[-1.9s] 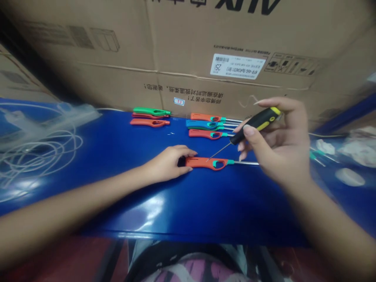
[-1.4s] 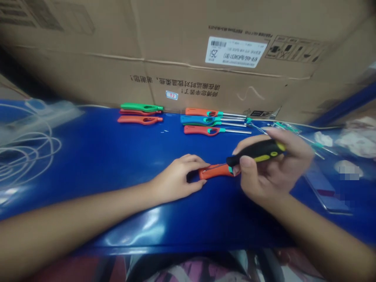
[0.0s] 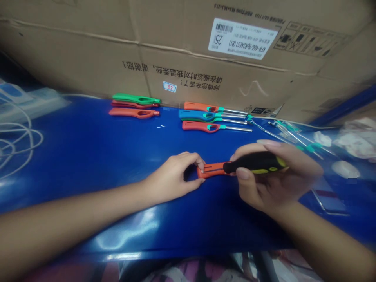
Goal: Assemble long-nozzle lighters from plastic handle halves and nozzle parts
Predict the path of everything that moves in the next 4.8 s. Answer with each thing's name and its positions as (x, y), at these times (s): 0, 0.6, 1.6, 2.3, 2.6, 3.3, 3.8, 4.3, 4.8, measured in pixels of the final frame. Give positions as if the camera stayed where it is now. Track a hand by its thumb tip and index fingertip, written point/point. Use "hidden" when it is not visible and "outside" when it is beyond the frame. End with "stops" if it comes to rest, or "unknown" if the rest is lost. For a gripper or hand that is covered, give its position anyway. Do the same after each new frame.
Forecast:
black and yellow screwdriver: (250, 163) (234, 148) (228, 143) (224, 156) (227, 155) (227, 159) (226, 147) (221, 146) (232, 156)
left hand: (202, 179)/(204, 174) (202, 180)/(208, 168) (205, 181)/(212, 165) (205, 182)/(211, 168) (205, 182)/(212, 166) (205, 183)/(211, 169) (205, 182)/(212, 166) (204, 182)/(212, 167) (205, 182)/(213, 170)
right hand: (236, 167)/(256, 143) (226, 164)/(238, 123) (233, 131)/(226, 120) (228, 155)/(209, 133) (226, 152)/(216, 133) (220, 160)/(213, 141) (237, 139)/(218, 117) (225, 148)/(210, 123) (216, 162)/(210, 141)

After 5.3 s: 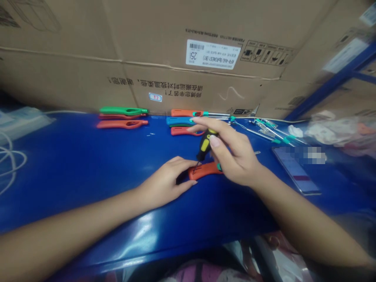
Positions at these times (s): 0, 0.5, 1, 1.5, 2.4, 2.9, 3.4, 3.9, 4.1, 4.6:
black and yellow screwdriver: (205, 145) (201, 148) (204, 152) (200, 152) (199, 154) (196, 158) (200, 155) (203, 153) (245, 113) (276, 113)
orange long-nozzle lighter: (212, 168) (211, 169) (209, 170) (210, 170) (204, 173) (210, 176) (212, 173) (204, 174) (216, 171) (215, 169)
left hand: (196, 181)/(202, 167) (196, 181)/(200, 168) (196, 181)/(202, 168) (196, 181)/(201, 170) (197, 181)/(202, 174) (196, 181)/(200, 175) (197, 181)/(201, 172) (196, 180)/(200, 173) (194, 179)/(201, 167) (196, 180)/(203, 166)
right hand: (208, 142)/(192, 128) (204, 153)/(195, 135) (202, 154)/(193, 138) (206, 153)/(185, 138) (198, 160)/(187, 145) (200, 162)/(188, 152) (204, 159)/(190, 150) (199, 157)/(187, 145) (238, 118)/(237, 98) (268, 115)/(270, 113)

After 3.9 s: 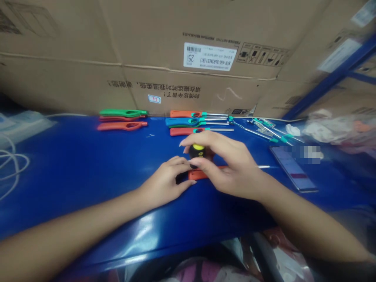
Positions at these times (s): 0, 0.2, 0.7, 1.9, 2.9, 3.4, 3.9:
black and yellow screwdriver: (199, 153) (234, 119) (270, 114) (258, 131) (258, 133) stops
orange long-nozzle lighter: (203, 174) (215, 171) (213, 169) (213, 169) (200, 136) (193, 110) hidden
left hand: (195, 180)/(199, 173) (194, 178)/(200, 167) (195, 180)/(202, 165) (194, 179)/(202, 168) (185, 141)/(183, 141) (182, 111)/(181, 103) unknown
right hand: (197, 157)/(186, 145) (234, 120)/(232, 101) (265, 115)/(267, 113) (255, 138)/(256, 133) (243, 120)/(236, 114) (217, 144)/(210, 142) (216, 146)/(208, 144)

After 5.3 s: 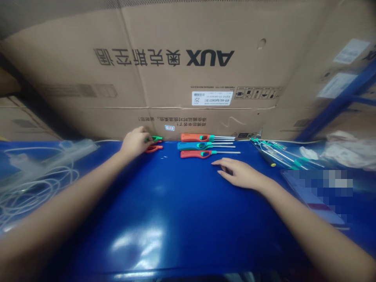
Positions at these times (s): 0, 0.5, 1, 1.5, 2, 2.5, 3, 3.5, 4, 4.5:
green handle half, front shell: (154, 139) (183, 172) (191, 188) (196, 184) (197, 184) (197, 183) (204, 186) (201, 193) (201, 191) (200, 190)
green handle half, back shell: hidden hidden hidden hidden hidden hidden (186, 179) (197, 178) (197, 177) (196, 176)
left hand: (152, 142)/(151, 142) (179, 176)/(176, 178) (194, 200)/(197, 186) (191, 193)/(192, 181) (190, 192)/(193, 182) (192, 192)/(194, 181) (190, 188)/(193, 178) (191, 193)/(198, 182) (185, 190)/(197, 184) (192, 192)/(196, 184)
right hand: (220, 172)/(212, 166) (220, 172)/(212, 165) (208, 199)/(208, 196) (212, 194)/(216, 189) (213, 195)/(217, 190) (213, 191)/(218, 189) (218, 180)/(225, 187) (214, 191)/(225, 194) (211, 186)/(212, 182) (238, 151)/(239, 153)

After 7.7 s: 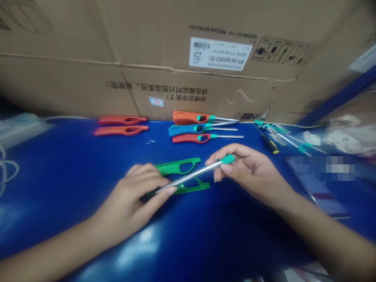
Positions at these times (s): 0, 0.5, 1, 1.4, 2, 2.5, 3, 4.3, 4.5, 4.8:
metal nozzle with teal collar and wires: (197, 173) (207, 190) (213, 208) (215, 208) (198, 200) (215, 168) (214, 170) (206, 185) (213, 184) (213, 182)
left hand: (172, 190)/(174, 192) (181, 210)/(191, 219) (189, 216)/(193, 231) (192, 215)/(186, 237) (194, 207)/(199, 210) (173, 189)/(177, 174) (172, 184)/(176, 175) (171, 184)/(179, 177) stops
right hand: (221, 167)/(217, 160) (223, 186)/(217, 174) (226, 232)/(208, 217) (206, 235)/(190, 210) (209, 199)/(198, 198) (226, 172)/(215, 170) (219, 177)/(210, 172) (229, 186)/(200, 190) (224, 187)/(200, 186) (218, 187)/(206, 176)

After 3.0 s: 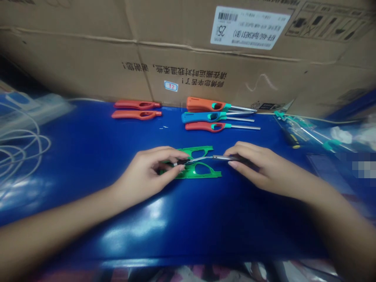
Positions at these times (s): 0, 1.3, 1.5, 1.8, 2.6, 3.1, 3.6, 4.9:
metal nozzle with teal collar and wires: (229, 158) (220, 171) (227, 172) (227, 170) (225, 170) (223, 174) (223, 172) (222, 178)
left hand: (186, 167)/(189, 160) (185, 167)/(193, 161) (186, 168)/(191, 161) (187, 169)/(192, 162) (188, 180)/(196, 169) (187, 173)/(190, 169) (186, 173)/(192, 169) (190, 174)/(192, 169)
right hand: (233, 166)/(223, 160) (242, 176)/(213, 176) (238, 176)/(214, 172) (231, 175)/(219, 163) (228, 171)/(224, 171) (226, 177)/(224, 178) (227, 175)/(222, 175) (228, 181)/(230, 185)

